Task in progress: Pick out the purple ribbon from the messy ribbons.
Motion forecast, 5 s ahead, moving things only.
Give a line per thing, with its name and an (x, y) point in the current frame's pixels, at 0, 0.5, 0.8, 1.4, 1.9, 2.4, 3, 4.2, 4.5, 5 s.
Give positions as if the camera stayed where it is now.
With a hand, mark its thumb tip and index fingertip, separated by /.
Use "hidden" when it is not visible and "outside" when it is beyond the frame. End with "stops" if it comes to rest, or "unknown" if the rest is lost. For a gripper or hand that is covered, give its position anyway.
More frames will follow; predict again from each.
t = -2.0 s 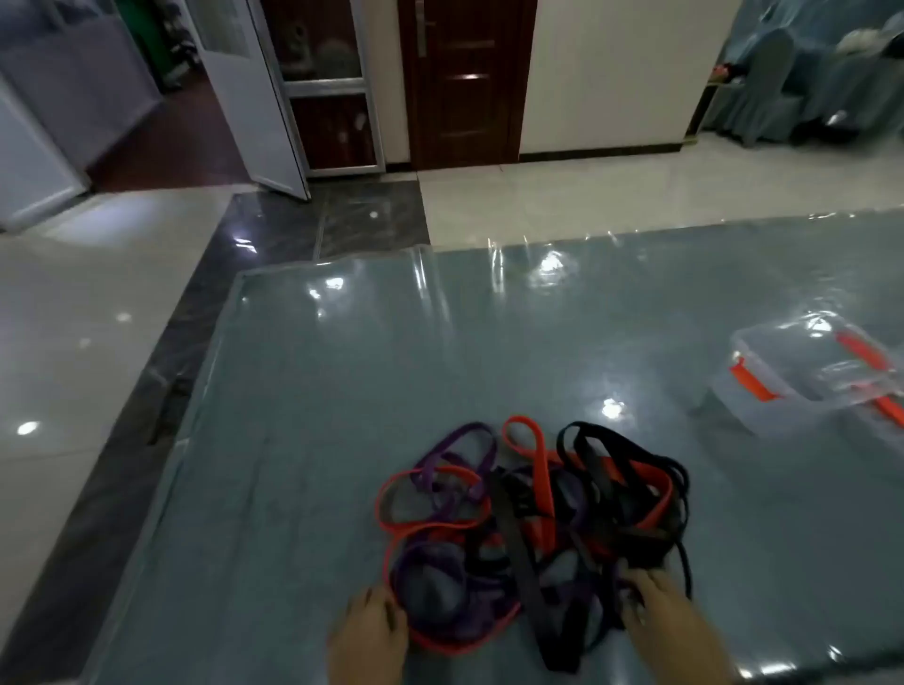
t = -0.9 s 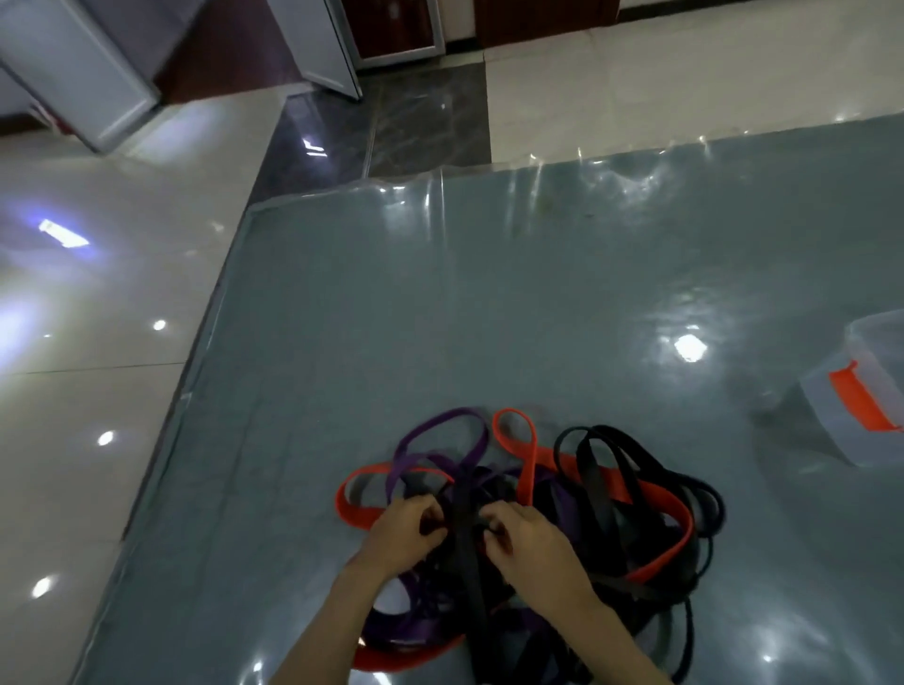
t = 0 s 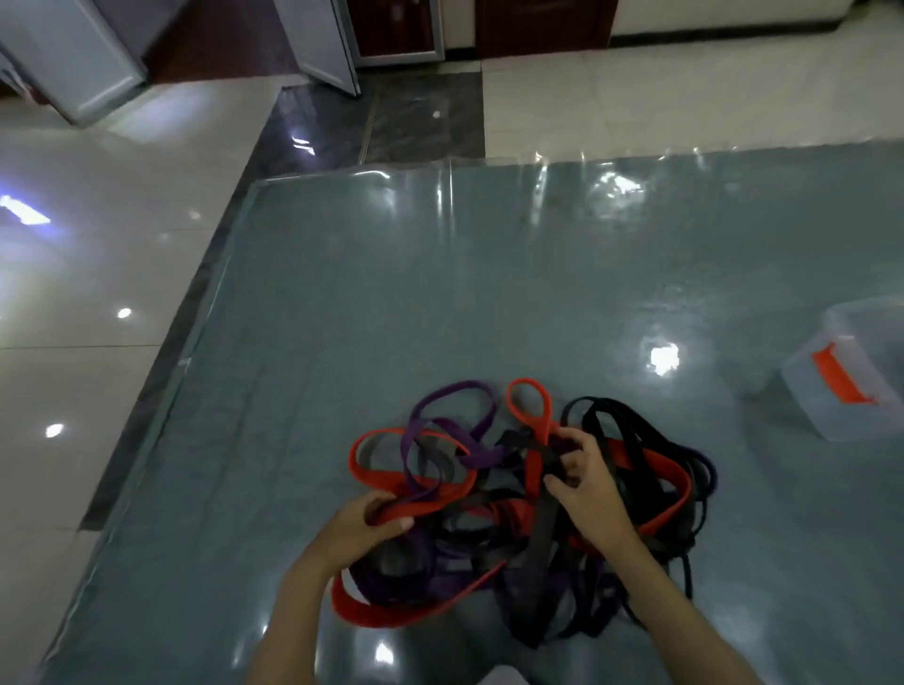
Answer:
purple ribbon: (431, 501) (431, 501) (431, 501) (424, 500) (428, 497) (445, 451) (441, 448) (435, 503) (450, 488) (438, 483)
red ribbon: (487, 511) (475, 519) (457, 538) (540, 493) (493, 509) (477, 498) (477, 487) (492, 519) (494, 509) (494, 509)
left hand: (411, 523)/(405, 506) (375, 526)/(361, 543) (400, 493)/(416, 508) (399, 471)/(397, 454) (434, 425)/(423, 411) (451, 476)/(447, 435) (439, 445)/(431, 438) (403, 486)/(390, 486) (437, 491)/(431, 482) (456, 493)/(454, 481)
right hand: (546, 480)/(554, 435) (464, 548)/(460, 534) (442, 571)/(443, 518) (587, 484)/(571, 461) (496, 501)/(494, 465) (489, 480)/(483, 481) (491, 460)/(488, 441) (571, 493)/(538, 477) (532, 493)/(542, 489) (510, 461)/(517, 452)

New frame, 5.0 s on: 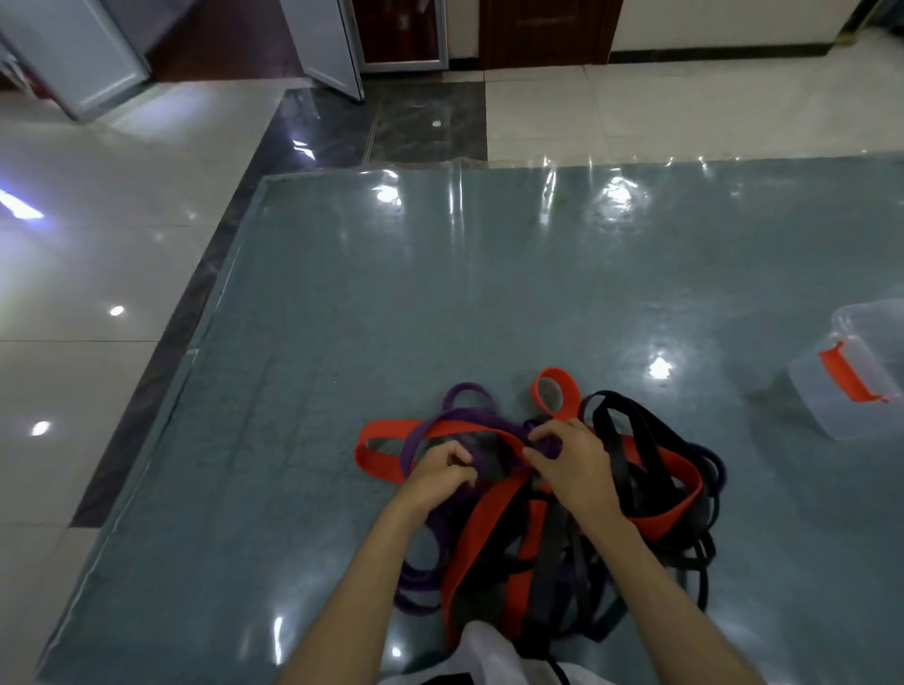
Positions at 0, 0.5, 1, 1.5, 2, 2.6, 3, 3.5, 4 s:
purple ribbon: (452, 473) (469, 477) (495, 463) (467, 420) (431, 466) (421, 457) (433, 451) (403, 464) (397, 484)
red ribbon: (508, 494) (508, 494) (508, 494) (508, 494) (508, 494) (508, 494) (500, 492) (488, 504) (526, 486)
left hand: (470, 483)/(470, 471) (477, 457)/(473, 458) (497, 506)/(483, 487) (467, 415)/(447, 428) (414, 471)/(392, 447) (414, 474)/(406, 477) (391, 400)/(391, 394) (411, 495)/(390, 451) (389, 557)/(371, 498)
right hand: (525, 451)/(533, 442) (552, 449)/(559, 423) (550, 432)/(544, 432) (547, 438)/(532, 430) (538, 482)/(529, 481) (539, 464)/(545, 444) (512, 471)/(507, 446) (469, 520)/(495, 522) (574, 473)/(583, 508)

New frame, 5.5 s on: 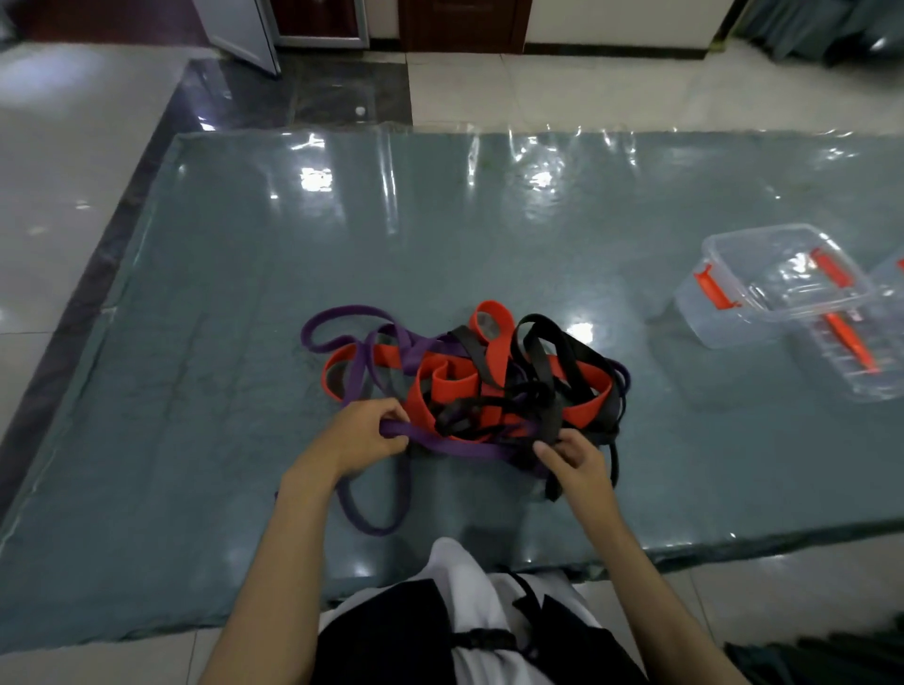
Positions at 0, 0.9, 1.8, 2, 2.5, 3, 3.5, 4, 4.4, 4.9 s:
purple ribbon: (395, 417) (399, 427) (383, 428) (406, 439) (406, 448) (406, 448) (406, 448) (406, 448) (412, 451) (438, 434)
black ribbon: (544, 395) (544, 400) (549, 405) (543, 409) (537, 417) (545, 408) (539, 417) (557, 412) (557, 407) (577, 380)
left hand: (400, 444)/(408, 431) (426, 449)/(427, 422) (481, 475)/(466, 436) (452, 456)/(473, 436) (389, 386)/(408, 403) (415, 391)/(423, 399) (401, 460)/(373, 424) (442, 453)/(433, 412) (499, 465)/(502, 447) (536, 421)/(536, 430)
right hand: (534, 446)/(537, 442) (589, 441)/(586, 446) (536, 491)/(550, 487) (575, 482)/(576, 469) (602, 442)/(598, 441) (550, 461)/(563, 434) (498, 498)/(522, 460) (527, 448)/(535, 431) (548, 430)/(537, 425) (550, 388)/(547, 396)

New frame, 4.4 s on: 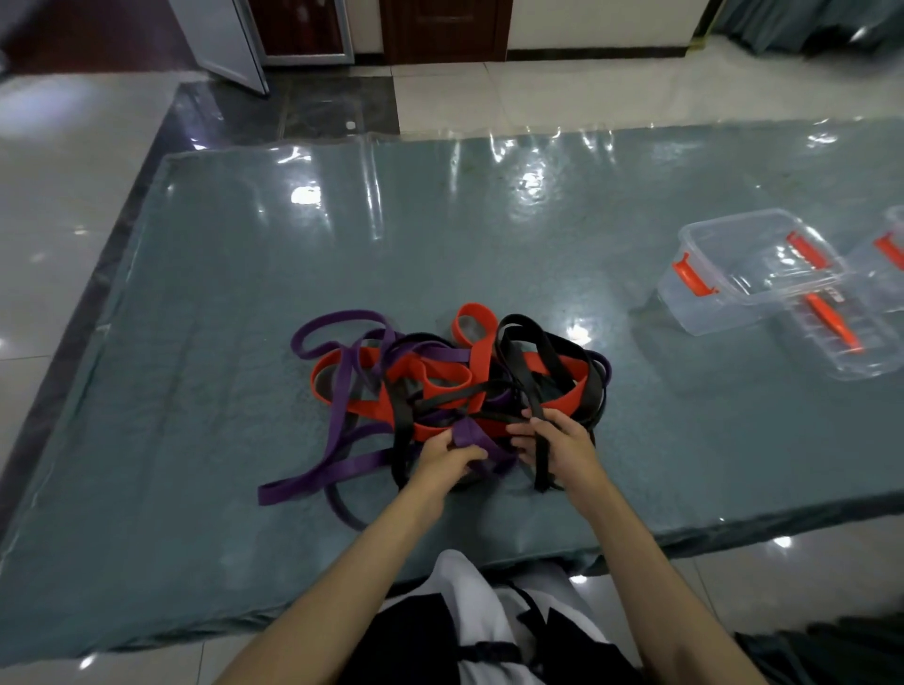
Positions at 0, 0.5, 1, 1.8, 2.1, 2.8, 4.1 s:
purple ribbon: (395, 445) (416, 424) (416, 415) (441, 354) (454, 380) (466, 373) (419, 347)
black ribbon: (530, 393) (537, 375) (505, 335) stops
left hand: (486, 457)/(488, 439) (516, 411)/(516, 419) (516, 429)/(521, 423) (418, 364)/(422, 355) (446, 397)/(449, 369) (488, 388)/(469, 332) (377, 304)/(375, 322)
right hand: (532, 421)/(521, 416) (530, 378)/(527, 386) (525, 385)/(520, 374) (557, 350)/(554, 345) (522, 339)/(521, 324) (498, 370)/(482, 333) (532, 334)/(523, 334)

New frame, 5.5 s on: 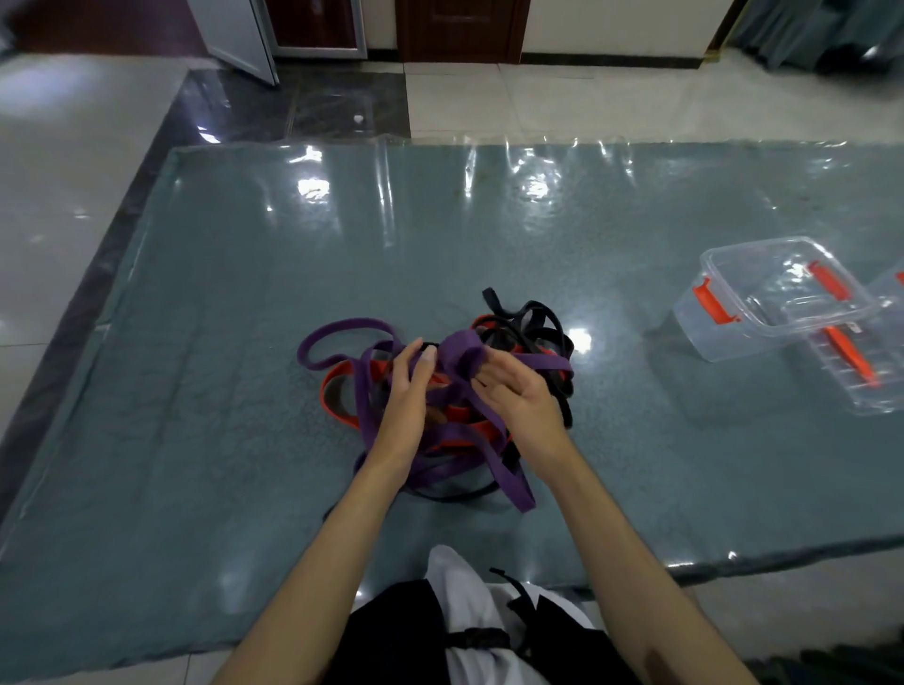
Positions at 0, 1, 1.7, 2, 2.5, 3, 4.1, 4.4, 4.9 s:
purple ribbon: (459, 395) (448, 403) (450, 438) (446, 449) (439, 446) (429, 449) (430, 442) (432, 460) (455, 467)
left hand: (428, 346)/(430, 336) (419, 392)/(428, 374) (403, 408)/(404, 390) (411, 441)/(414, 419) (415, 419)/(406, 434) (392, 357)/(393, 353) (381, 312)/(387, 303) (369, 342)/(372, 331) (473, 299)/(463, 292)
right hand: (480, 381)/(471, 348) (583, 371)/(567, 377) (622, 335)/(612, 344) (605, 356)/(599, 357) (620, 329)/(608, 333) (610, 353)/(609, 366) (641, 312)/(627, 314) (615, 340)/(609, 345) (607, 351)/(625, 347)

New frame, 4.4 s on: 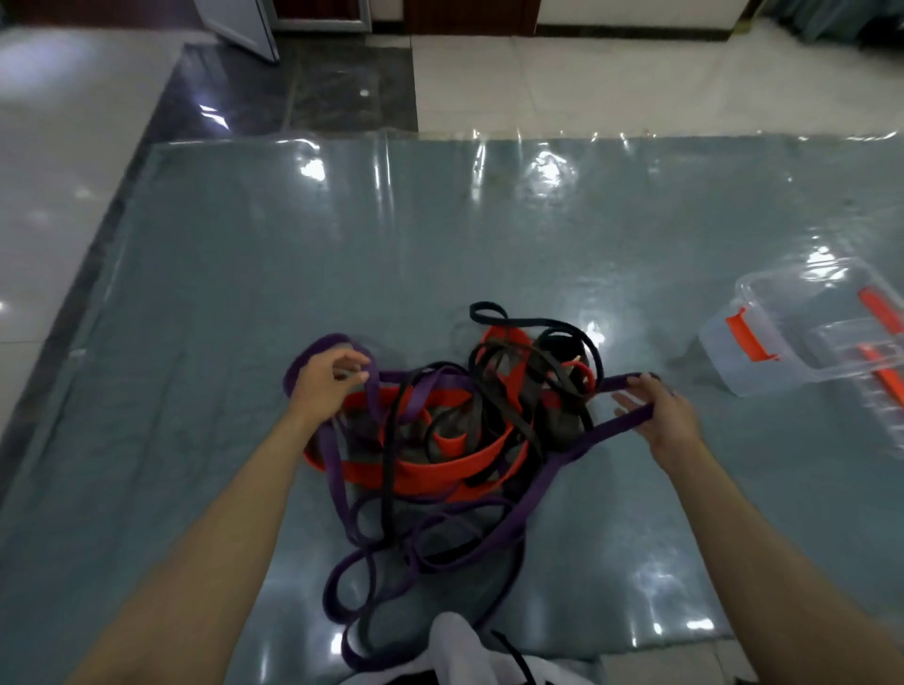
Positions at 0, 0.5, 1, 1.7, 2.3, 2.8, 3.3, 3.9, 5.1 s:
purple ribbon: (431, 516) (456, 511) (385, 418) (388, 444) (419, 403) (422, 403) (423, 461) (448, 482) (396, 483)
red ribbon: (459, 435) (459, 435) (468, 412) (490, 421) (443, 433) (471, 439) (456, 452) stops
black ribbon: (525, 388) (525, 388) (567, 385) (509, 374) (569, 401) (559, 392) (527, 445) stops
left hand: (363, 380)/(366, 367) (479, 334)/(468, 323) (606, 376)/(552, 319) (506, 369)/(496, 325) (567, 413)/(573, 359) (545, 375)/(531, 342) (487, 382)/(488, 356) (510, 569)/(499, 499) (431, 402)/(433, 389)
right hand: (637, 380)/(630, 385) (627, 388)/(647, 381) (590, 385)/(578, 363) (596, 410)/(604, 413) (586, 300)/(590, 297) (605, 374)/(597, 358) (605, 381)/(586, 361) (580, 356)/(570, 313) (435, 460)/(440, 411)

